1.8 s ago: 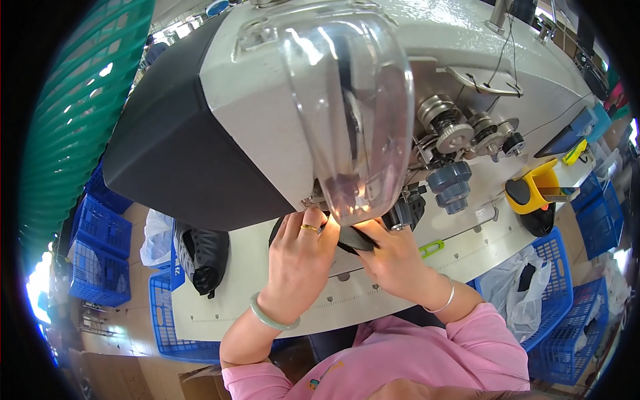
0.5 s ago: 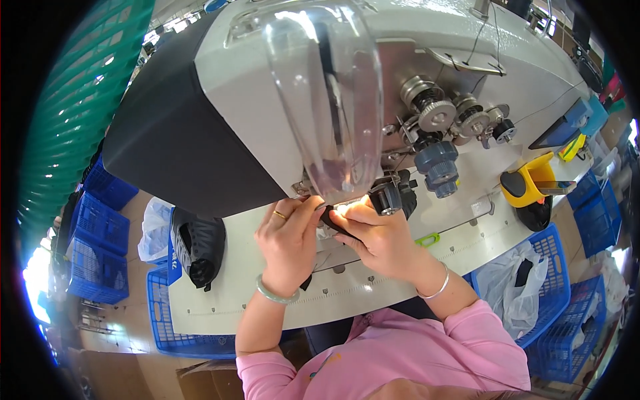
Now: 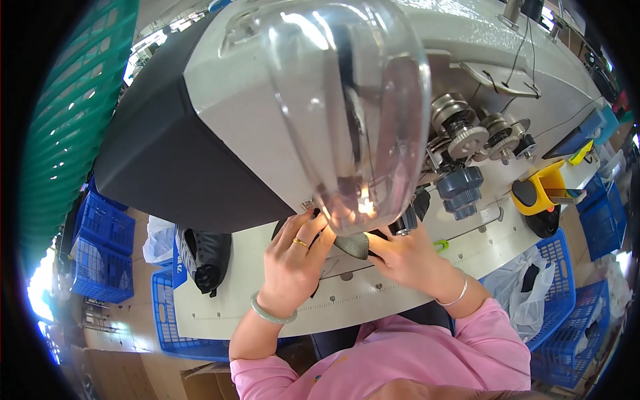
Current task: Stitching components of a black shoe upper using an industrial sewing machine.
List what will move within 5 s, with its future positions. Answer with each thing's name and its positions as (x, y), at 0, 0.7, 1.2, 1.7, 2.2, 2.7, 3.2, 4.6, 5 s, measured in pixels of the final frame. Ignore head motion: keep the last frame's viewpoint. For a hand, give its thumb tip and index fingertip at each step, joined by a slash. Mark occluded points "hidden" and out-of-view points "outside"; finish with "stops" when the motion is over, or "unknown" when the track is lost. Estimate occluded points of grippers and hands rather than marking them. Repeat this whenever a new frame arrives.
black shoe upper: (352, 243) (354, 236) (348, 234) (353, 241) (350, 237) (353, 235) (351, 235) (346, 231) (354, 229)
left hand: (319, 245)/(331, 227) (323, 240)/(334, 219) (320, 221)/(321, 211) (327, 245)/(330, 232) (325, 240)/(333, 222) (322, 231)/(325, 220) (328, 238)/(336, 224) (328, 238)/(332, 220) (326, 238)/(330, 222)
right hand: (369, 250)/(372, 243) (372, 244)/(369, 237) (348, 250)/(347, 233) (372, 247)/(363, 238) (371, 245)/(365, 237) (374, 244)/(356, 231) (374, 245)/(358, 231) (362, 251)/(353, 229) (375, 233)/(370, 213)

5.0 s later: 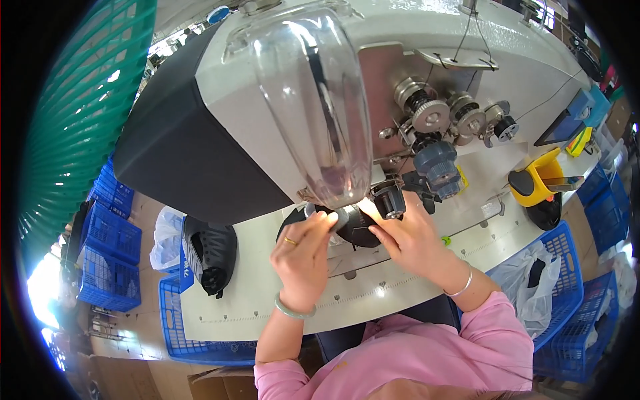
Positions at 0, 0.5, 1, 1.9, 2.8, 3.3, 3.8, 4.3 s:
black shoe upper: (354, 226) (359, 233) (355, 234) (355, 238) (352, 227) (353, 227) (360, 226) (364, 213)
left hand: (328, 236)/(330, 219) (329, 237)/(337, 223) (325, 233)/(334, 217) (327, 230)/(332, 221) (321, 215)/(322, 205) (319, 218)/(325, 211) (323, 219)/(327, 211) (331, 222)/(335, 211)
right hand: (375, 230)/(369, 210) (372, 231)/(363, 212) (360, 237)/(359, 217) (360, 239)/(357, 215) (354, 234)/(368, 218) (356, 233)/(373, 220) (360, 209)/(374, 200) (351, 183)/(350, 172)

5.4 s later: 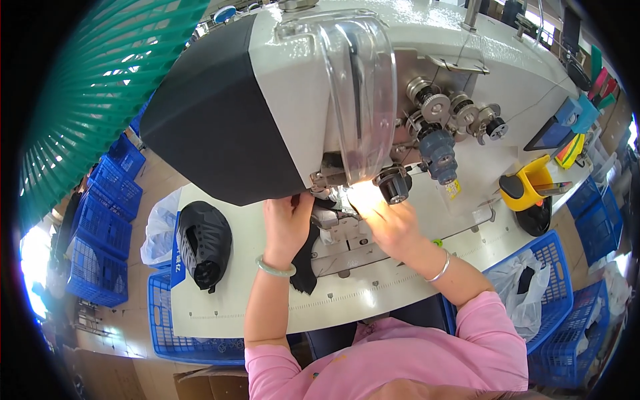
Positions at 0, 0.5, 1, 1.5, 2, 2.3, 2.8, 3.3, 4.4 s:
black shoe upper: (324, 204) (320, 203) (328, 245) (337, 298) (355, 300) (355, 300) (351, 299) (351, 301) (356, 302)
left hand: (306, 190)/(308, 187) (302, 183)/(302, 181) (258, 163)/(249, 149) (316, 254)/(302, 263) (333, 260)/(346, 272) (340, 275)/(347, 273) (328, 271)/(345, 269) (338, 271)/(346, 274) (353, 277)/(354, 273)
right hand: (366, 216)/(355, 201) (367, 207)/(364, 199) (372, 187)/(369, 176) (327, 259)/(316, 245) (356, 252)/(361, 271) (355, 250)/(360, 270) (353, 257)/(356, 271) (351, 280)/(347, 277) (359, 272)/(348, 271)

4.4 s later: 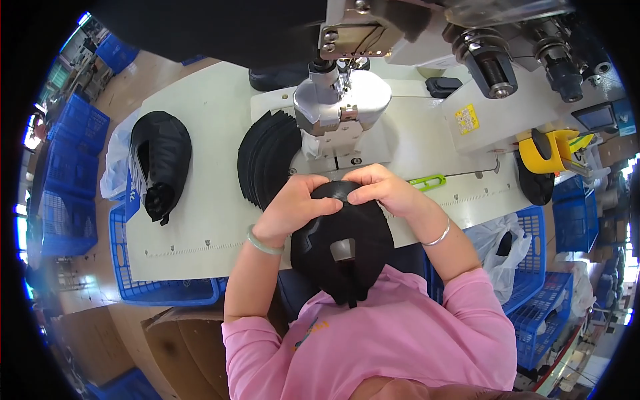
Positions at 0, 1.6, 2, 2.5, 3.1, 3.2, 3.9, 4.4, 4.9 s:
black shoe upper: (342, 238) (348, 231) (171, 188) (170, 160) (167, 158) (167, 158) (161, 197) (318, 250) (313, 271)
left hand: (340, 205)/(340, 199) (314, 219)/(328, 199) (131, 159)/(126, 170) (159, 123)/(146, 106) (275, 155)/(260, 124) (252, 142)/(234, 112) (149, 212)/(119, 191) (286, 270)/(274, 212) (330, 297)/(302, 284)
right hand: (349, 200)/(333, 196) (361, 181)/(344, 181) (389, 199)/(385, 202) (382, 192)/(380, 175) (493, 194)/(490, 193) (488, 200)/(487, 200) (387, 210)/(386, 199) (342, 234)/(324, 223) (354, 268)/(339, 262)

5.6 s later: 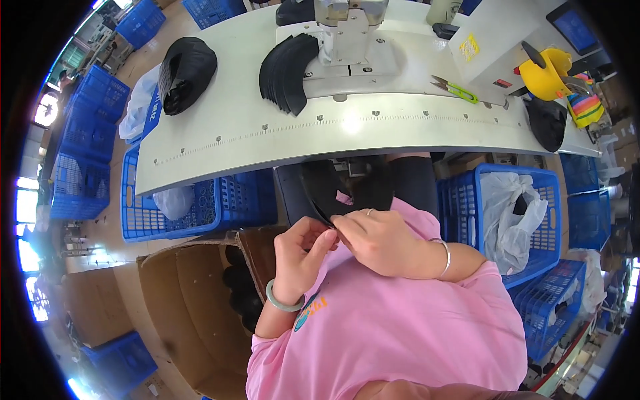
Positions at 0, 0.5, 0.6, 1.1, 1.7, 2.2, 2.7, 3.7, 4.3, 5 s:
black shoe upper: (340, 192) (379, 197) (378, 193) (380, 201) (386, 208) (377, 237) (384, 212) (376, 226) (365, 213) (352, 187)
left hand: (333, 232)/(329, 235) (334, 227)/(342, 231) (339, 231)/(347, 235) (339, 235)/(335, 237) (347, 230)/(339, 237) (341, 244)/(347, 246) (365, 240)/(359, 247) (364, 236)/(365, 252) (369, 235)/(362, 246) (354, 209)/(365, 226)
right hand: (340, 235)/(337, 221) (335, 222)/(347, 222) (336, 222)/(354, 225) (352, 214)/(360, 225) (353, 241)/(366, 237) (373, 234)/(355, 233) (385, 224)/(385, 238) (387, 226)/(367, 228) (377, 238)/(373, 228) (367, 212)/(371, 204)

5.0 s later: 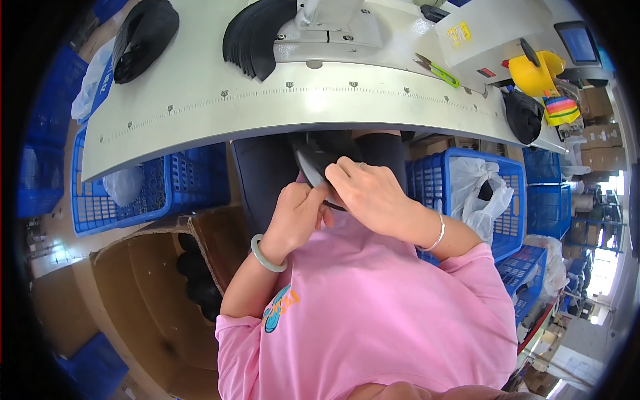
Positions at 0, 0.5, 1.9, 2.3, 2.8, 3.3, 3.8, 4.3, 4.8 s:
black shoe upper: (322, 165) (311, 160) (336, 174) (336, 170) (324, 154) (315, 134) (316, 137) (357, 191) (341, 173)
left hand: (322, 189)/(333, 208) (311, 191)/(313, 206) (327, 153)/(331, 130) (312, 133)/(334, 122) (318, 143)/(311, 144) (296, 86)/(281, 78) (309, 88)/(302, 84) (333, 128)/(347, 129) (320, 127)/(325, 129)
right hand: (336, 193)/(342, 184) (335, 190)/(330, 182) (353, 128)/(341, 143) (352, 125)/(344, 134) (341, 148)/(341, 137) (317, 86)/(324, 76) (314, 93)/(318, 79) (385, 116)/(345, 136) (345, 78)/(319, 111)

